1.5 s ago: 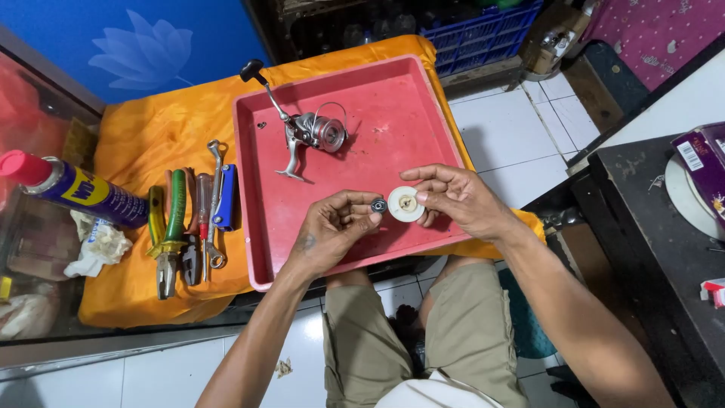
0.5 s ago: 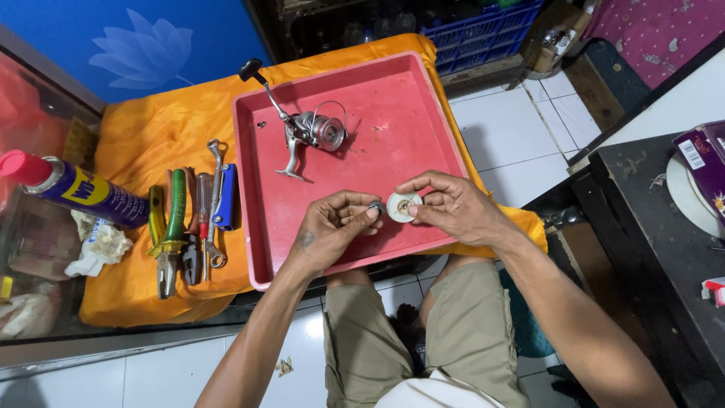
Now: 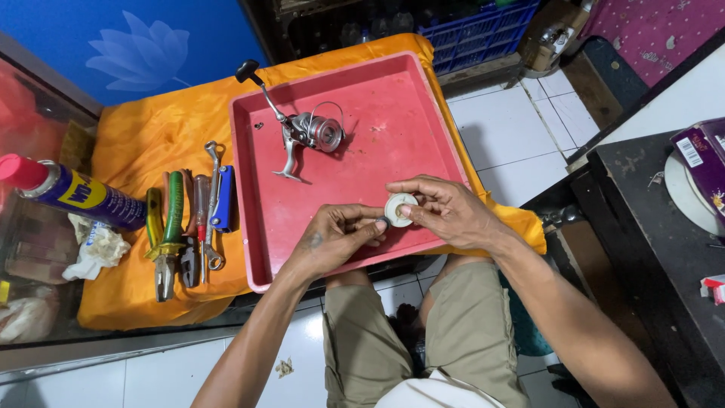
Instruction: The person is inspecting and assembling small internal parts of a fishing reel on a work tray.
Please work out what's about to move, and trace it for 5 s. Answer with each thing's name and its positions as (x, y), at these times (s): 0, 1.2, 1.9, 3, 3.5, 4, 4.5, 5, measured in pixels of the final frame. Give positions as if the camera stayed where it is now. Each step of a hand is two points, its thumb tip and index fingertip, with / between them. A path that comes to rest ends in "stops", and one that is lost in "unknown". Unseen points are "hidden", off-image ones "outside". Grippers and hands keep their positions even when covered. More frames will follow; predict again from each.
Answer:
small black reel knob: (381, 220) (380, 216) (377, 209) (378, 207) stops
left hand: (386, 228)/(390, 211) (381, 224)/(387, 207) (376, 222)/(379, 197) (376, 217)/(380, 198) (377, 217)/(381, 197) (377, 217)/(381, 197) (380, 214)/(380, 192) (382, 214)/(380, 193)
right hand: (400, 211)/(385, 187) (404, 226)/(384, 191) (401, 222)/(391, 181) (405, 217)/(396, 184) (406, 218)/(396, 184) (406, 221)/(398, 176) stops

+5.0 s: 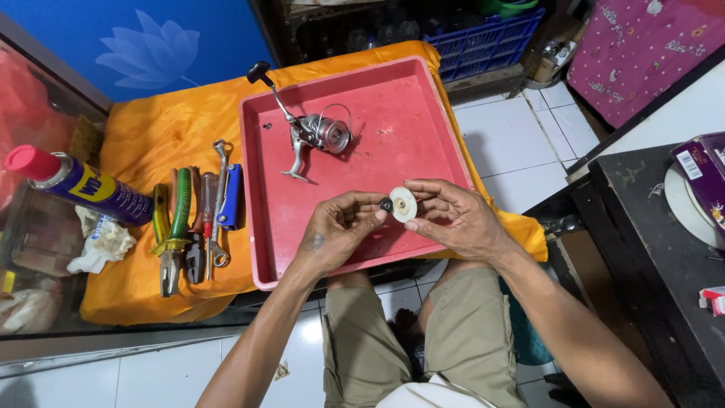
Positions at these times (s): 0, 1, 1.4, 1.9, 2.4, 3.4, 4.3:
white round plastic reel disc: (403, 204) (402, 205) (402, 206) (407, 201) (406, 197) (393, 192) (415, 191)
small black reel knob: (386, 204) (389, 205) (394, 205) (399, 202) (395, 198) (387, 193) (376, 190)
left hand: (389, 216)/(386, 195) (392, 217)/(389, 196) (396, 215)/(393, 194) (401, 214)/(398, 194) (398, 210)/(396, 195) (383, 201)/(389, 188) (366, 192)/(374, 182)
right hand: (408, 226)/(407, 183) (406, 227)/(409, 187) (404, 228)/(406, 189) (406, 224)/(413, 181) (406, 218)/(412, 175) (393, 211)/(394, 169) (401, 193)/(395, 179)

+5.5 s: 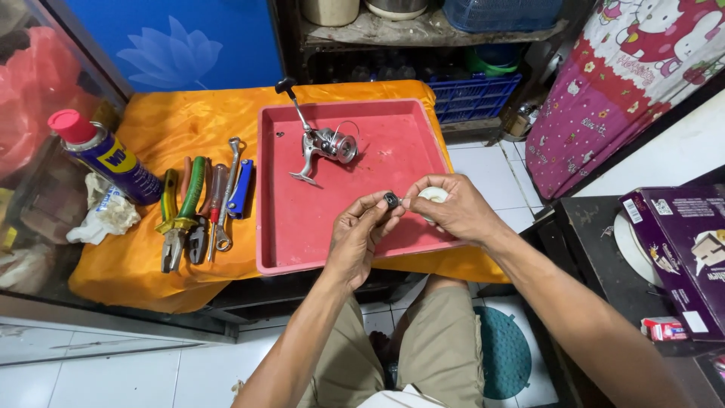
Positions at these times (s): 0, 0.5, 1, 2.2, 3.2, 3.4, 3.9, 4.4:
white round plastic reel disc: (433, 197) (427, 194) (427, 195) (432, 195) (411, 190) (411, 193) (406, 190) (401, 196)
right hand: (406, 210)/(408, 203) (398, 208)/(403, 201) (396, 207)/(395, 197) (405, 201)/(403, 192) (397, 187)/(399, 173) (402, 184)/(400, 178) (407, 203)/(403, 178) (409, 213)/(403, 184)

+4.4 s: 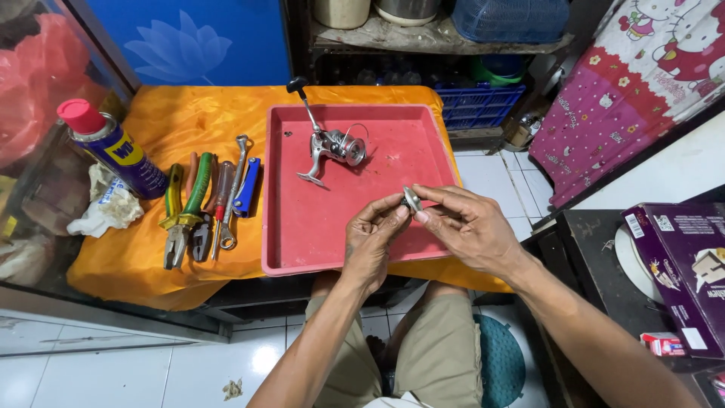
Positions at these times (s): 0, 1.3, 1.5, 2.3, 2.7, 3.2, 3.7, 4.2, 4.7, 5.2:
white round plastic reel disc: (411, 201) (420, 201) (418, 200) (407, 196) (401, 190) (396, 174) (380, 163) (385, 170) (390, 167) (391, 169)
small black reel knob: (406, 202) (414, 201) (412, 200) (401, 195) (397, 190) (394, 174) (379, 164) (384, 170) stops
left hand: (405, 210)/(401, 194) (411, 207)/(408, 196) (410, 206)/(405, 193) (399, 203)/(394, 184) (394, 199)/(381, 162) (396, 181)/(397, 157) (382, 167)/(378, 158) (388, 173)/(386, 166) stops
right hand: (419, 217)/(414, 188) (427, 198)/(420, 192) (424, 200)/(418, 189) (414, 200)/(402, 181) (406, 199)/(392, 186) (403, 168)/(394, 183) (388, 181)/(388, 170) (401, 178)/(398, 174) (396, 179)/(400, 155) (402, 181)/(402, 155)

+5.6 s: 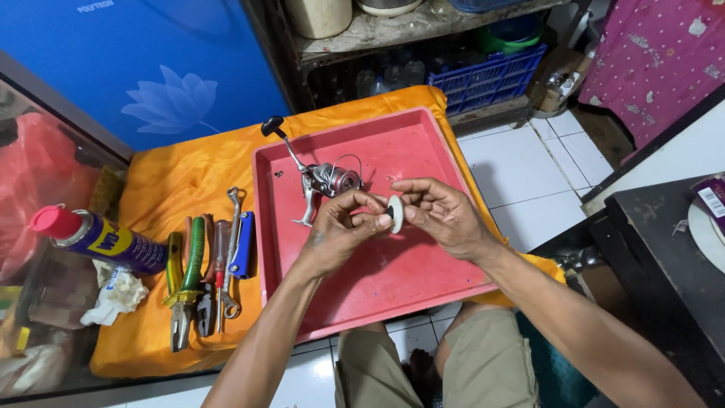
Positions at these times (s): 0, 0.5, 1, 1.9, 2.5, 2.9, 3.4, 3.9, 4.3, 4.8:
left hand: (390, 219)/(382, 209) (388, 211)/(388, 199) (385, 211)/(385, 200) (388, 211)/(387, 202) (386, 208)/(385, 200) (385, 206)/(386, 193) (388, 208)/(388, 196) (391, 209)/(389, 194) (388, 211)/(378, 183) (387, 211)/(388, 196)
right hand: (404, 211)/(396, 185) (402, 200)/(402, 191) (401, 213)/(402, 190) (401, 215)/(400, 192) (400, 214)/(402, 192) (403, 206)/(400, 188) (401, 205)/(400, 207) (410, 204)/(409, 183) (400, 217)/(403, 185) (402, 213)/(402, 184)

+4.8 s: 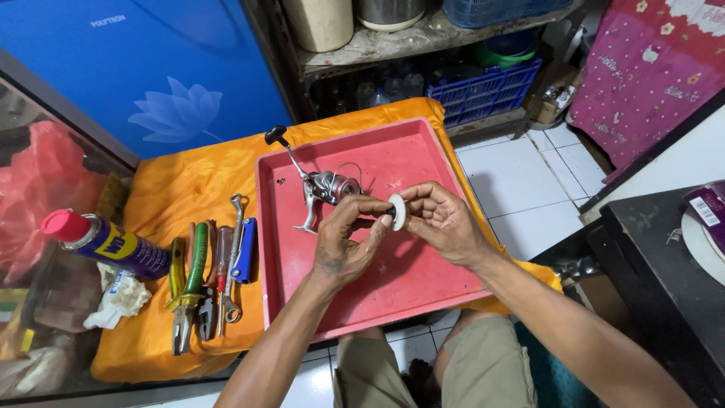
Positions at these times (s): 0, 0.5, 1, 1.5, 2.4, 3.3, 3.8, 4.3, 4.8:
small black reel knob: (392, 211) (390, 208) (390, 211) (385, 208) (377, 206) (376, 207) (374, 207) stops
left hand: (387, 216)/(387, 202) (385, 210)/(390, 194) (384, 211)/(388, 197) (375, 208)/(384, 198) (370, 208)/(376, 197) (369, 209)/(375, 196) (369, 208)/(375, 195) (368, 208)/(372, 196) (365, 204)/(369, 195)
right hand: (401, 219)/(401, 191) (398, 218)/(392, 185) (401, 225)/(403, 199) (401, 231)/(403, 208) (403, 230)/(402, 211) (394, 235)/(397, 212) (393, 233)/(395, 208) (401, 225)/(392, 207) (400, 230)/(393, 201)

